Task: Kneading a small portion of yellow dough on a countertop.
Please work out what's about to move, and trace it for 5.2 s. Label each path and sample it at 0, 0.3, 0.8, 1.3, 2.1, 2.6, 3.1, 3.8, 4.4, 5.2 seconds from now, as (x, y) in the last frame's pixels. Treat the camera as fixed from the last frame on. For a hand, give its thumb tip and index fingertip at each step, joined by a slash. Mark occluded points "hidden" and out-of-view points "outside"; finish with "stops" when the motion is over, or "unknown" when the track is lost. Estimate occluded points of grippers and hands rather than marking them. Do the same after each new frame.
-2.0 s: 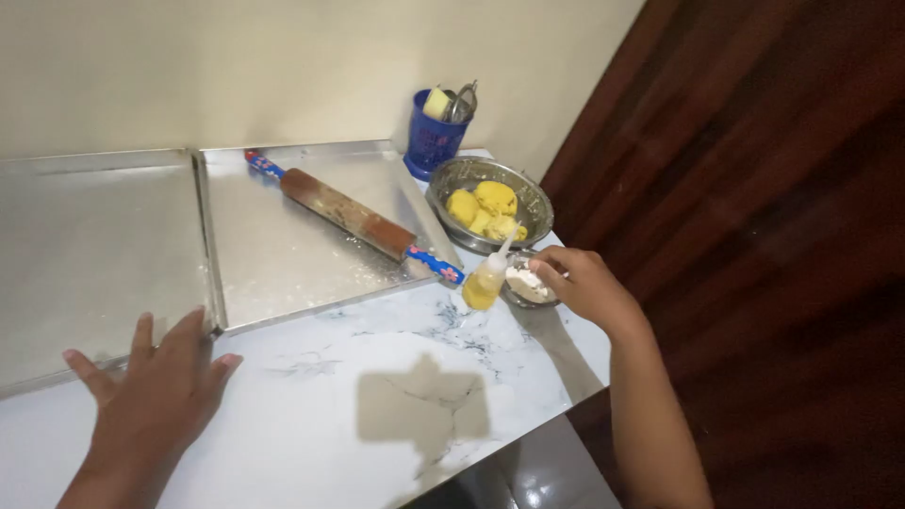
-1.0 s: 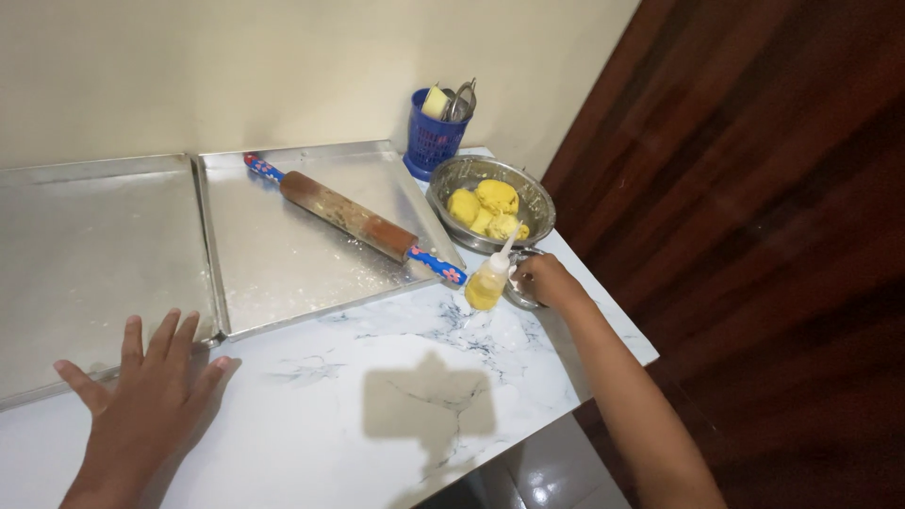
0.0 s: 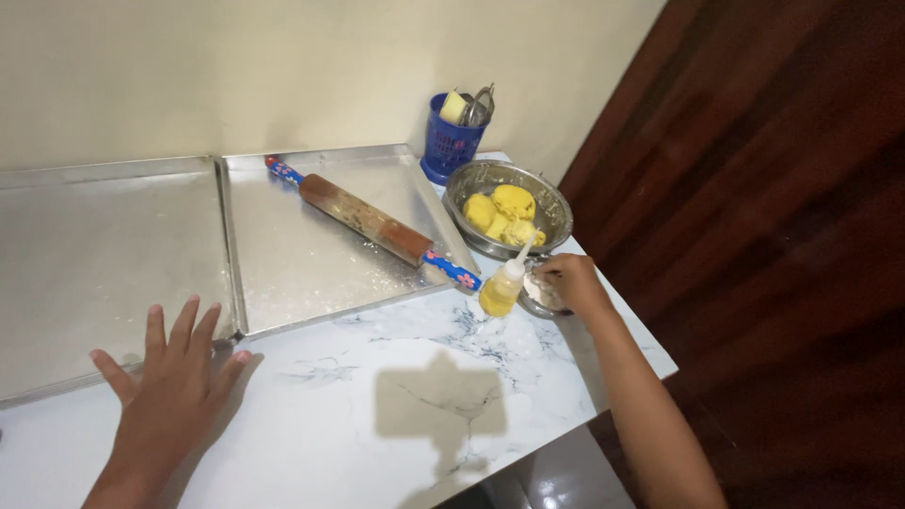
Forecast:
left hand: (245, 354)/(210, 314) (228, 351)/(188, 309) (189, 333)/(140, 294) (184, 333)/(138, 295) (187, 333)/(143, 297) (188, 333)/(147, 296) (188, 333)/(147, 295) (223, 347)/(196, 304) stops
right hand: (540, 280)/(535, 270) (545, 303)/(540, 294) (309, 375)/(303, 365) (310, 351)/(300, 343) (345, 372)/(334, 363) (314, 397)/(301, 386) (311, 445)/(319, 370) (414, 380)/(406, 360) (546, 301)/(536, 286) (549, 285)/(544, 274)

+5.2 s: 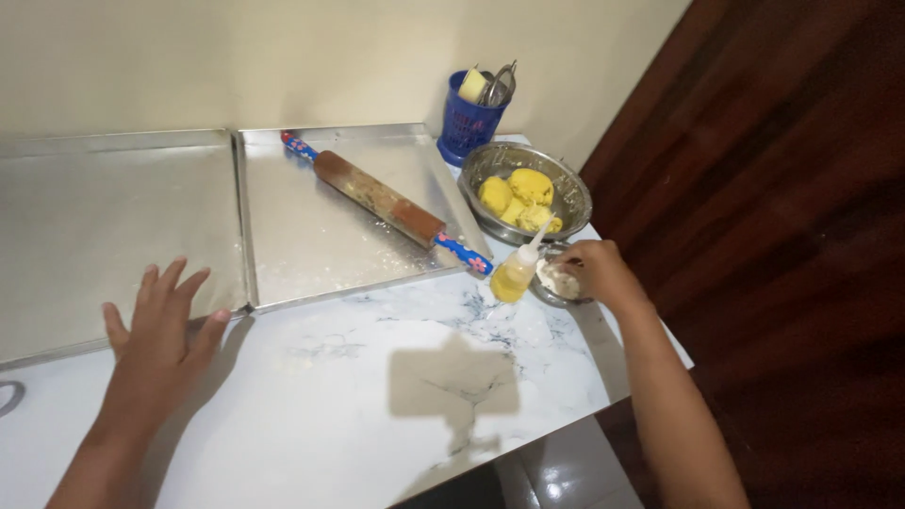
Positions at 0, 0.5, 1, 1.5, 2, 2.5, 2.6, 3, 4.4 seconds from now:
left hand: (225, 315)/(205, 276) (211, 310)/(187, 268) (206, 307)/(187, 265) (200, 306)/(180, 266) (200, 306)/(181, 267) (200, 305)/(182, 270) (201, 307)/(182, 271) (210, 312)/(192, 274) (231, 327)/(211, 287)
right hand: (561, 270)/(556, 259) (439, 337)/(429, 329) (347, 315)/(339, 309) (274, 367)/(267, 363) (368, 343)/(351, 328) (381, 356)/(369, 344) (385, 351)/(371, 342) (385, 377)/(356, 356) (524, 230)/(543, 197)

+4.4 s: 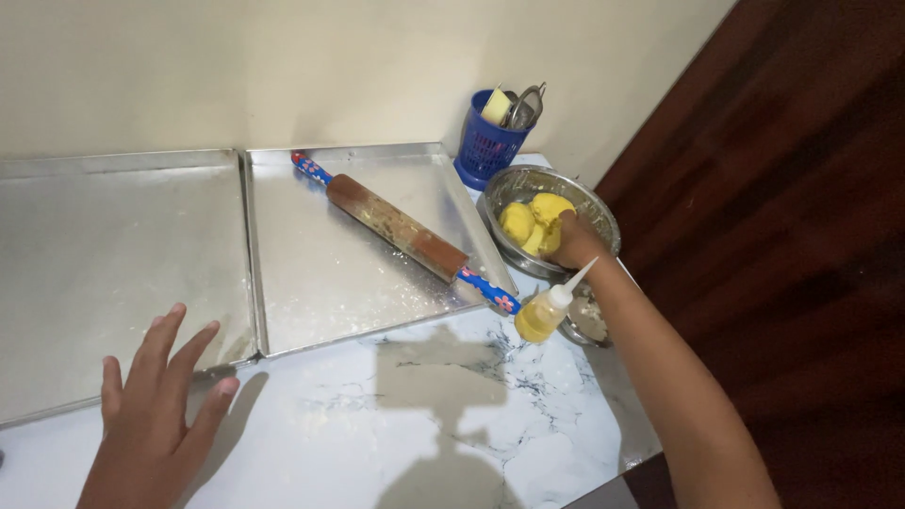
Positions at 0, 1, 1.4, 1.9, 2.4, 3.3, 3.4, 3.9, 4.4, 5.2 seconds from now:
small portion of yellow dough: (553, 240) (554, 246) (554, 246) (545, 238) (547, 230) (558, 232) (558, 232) (571, 212) (560, 233) (456, 277)
left hand: (228, 380)/(207, 332) (228, 381)/(207, 332) (226, 380)/(205, 332) (230, 380)/(207, 332) (230, 381)/(206, 333) (228, 375)/(207, 329) (227, 377)/(210, 328) (228, 375)/(209, 328) (227, 373)/(211, 328) (205, 367)/(186, 313)
right hand: (541, 257)/(561, 221) (546, 246)/(565, 206) (544, 226)/(571, 193) (537, 255)/(544, 226) (532, 244)/(548, 219) (548, 248)/(573, 217) (547, 252)/(570, 218) (565, 217)/(585, 206) (560, 230)/(573, 219) (456, 295)/(457, 253)

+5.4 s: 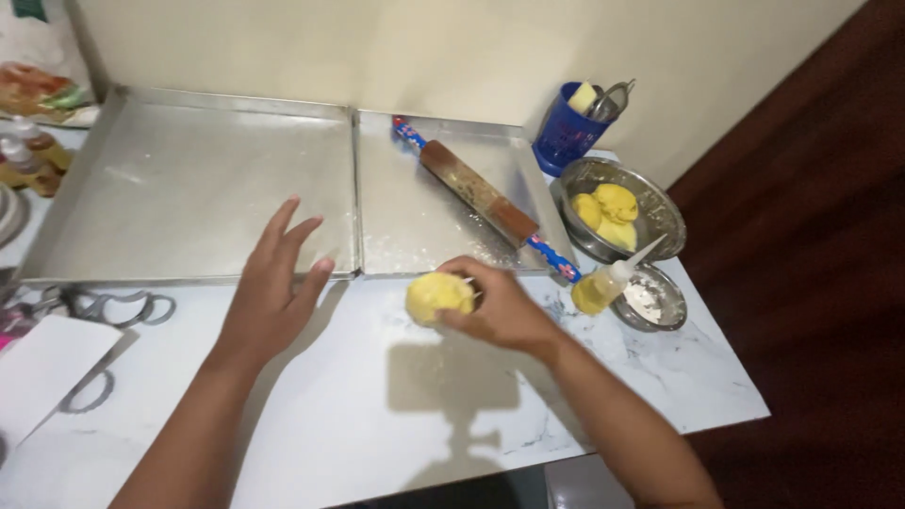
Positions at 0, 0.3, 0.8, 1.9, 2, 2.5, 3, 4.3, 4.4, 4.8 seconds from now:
small portion of yellow dough: (440, 297) (399, 318) (398, 323) (389, 324) (393, 325) (405, 328) (398, 326) stops
left hand: (329, 261)/(318, 220) (344, 270)/(335, 229) (377, 317)/(374, 303) (350, 267)/(346, 236) (348, 270)/(342, 235) (336, 265)/(325, 230) (339, 265)/(330, 229) (333, 263)/(323, 231) stops
right hand: (438, 316)/(438, 278) (402, 346)/(397, 299) (407, 336)/(404, 306) (404, 334)/(409, 322) (408, 333)/(413, 319) (433, 323)/(421, 302) (425, 327)/(420, 312) (397, 318)/(361, 308) (399, 322)/(363, 311) (390, 328)/(371, 314)

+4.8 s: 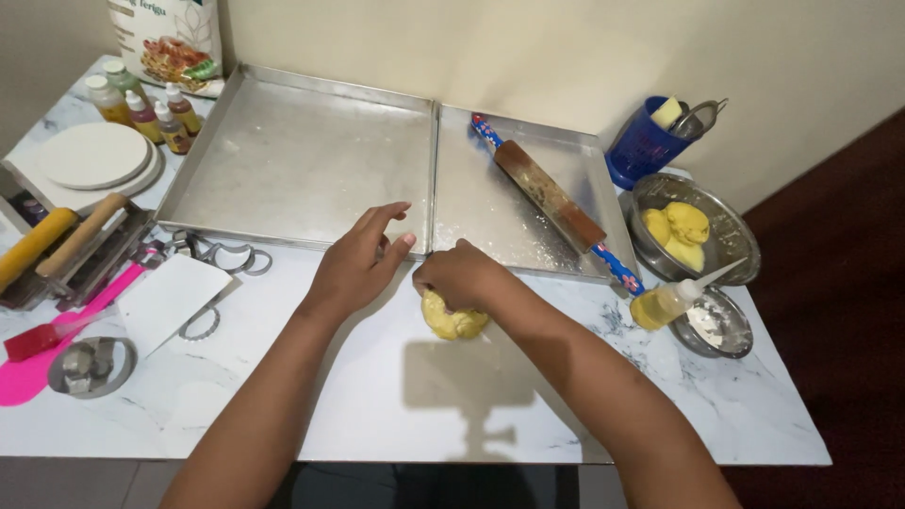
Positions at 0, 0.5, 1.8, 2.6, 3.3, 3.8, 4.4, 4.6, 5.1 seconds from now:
small portion of yellow dough: (454, 314) (445, 313) (442, 321) (471, 290) (464, 302) (457, 309) (469, 312) stops
left hand: (412, 240)/(406, 207) (409, 236)/(403, 204) (406, 239)/(400, 207) (407, 239)/(401, 206) (407, 241)/(401, 208) (410, 241)/(404, 208) (413, 246)/(406, 216) (421, 252)/(413, 221) (415, 256)/(407, 227)
right hand: (448, 311)/(432, 295) (442, 299)/(427, 289) (453, 332)/(428, 312) (476, 305)/(465, 275) (476, 301)/(463, 283) (478, 317)/(473, 307) (521, 303)/(506, 288) (553, 317)/(546, 303) (707, 315)/(697, 296)

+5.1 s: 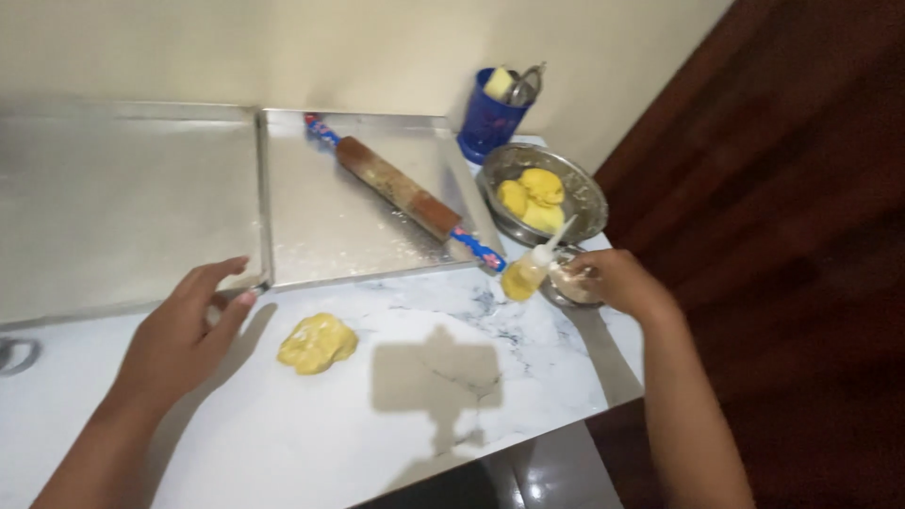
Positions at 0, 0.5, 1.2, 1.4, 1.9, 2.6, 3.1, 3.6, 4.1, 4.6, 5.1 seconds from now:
small portion of yellow dough: (317, 344) (317, 344) (317, 344) (317, 344) (317, 344) (317, 344) (317, 344) (317, 344) (327, 354) (330, 349) (337, 350)
right hand: (576, 284)/(566, 269) (564, 287)/(555, 275) (572, 283)/(566, 272) (569, 278)/(567, 268) (575, 274)/(576, 266) (387, 310)/(383, 297) (346, 316)/(338, 307) (336, 324)/(320, 313) (326, 349)/(303, 334) (344, 372)/(317, 319) (369, 355)/(320, 327)

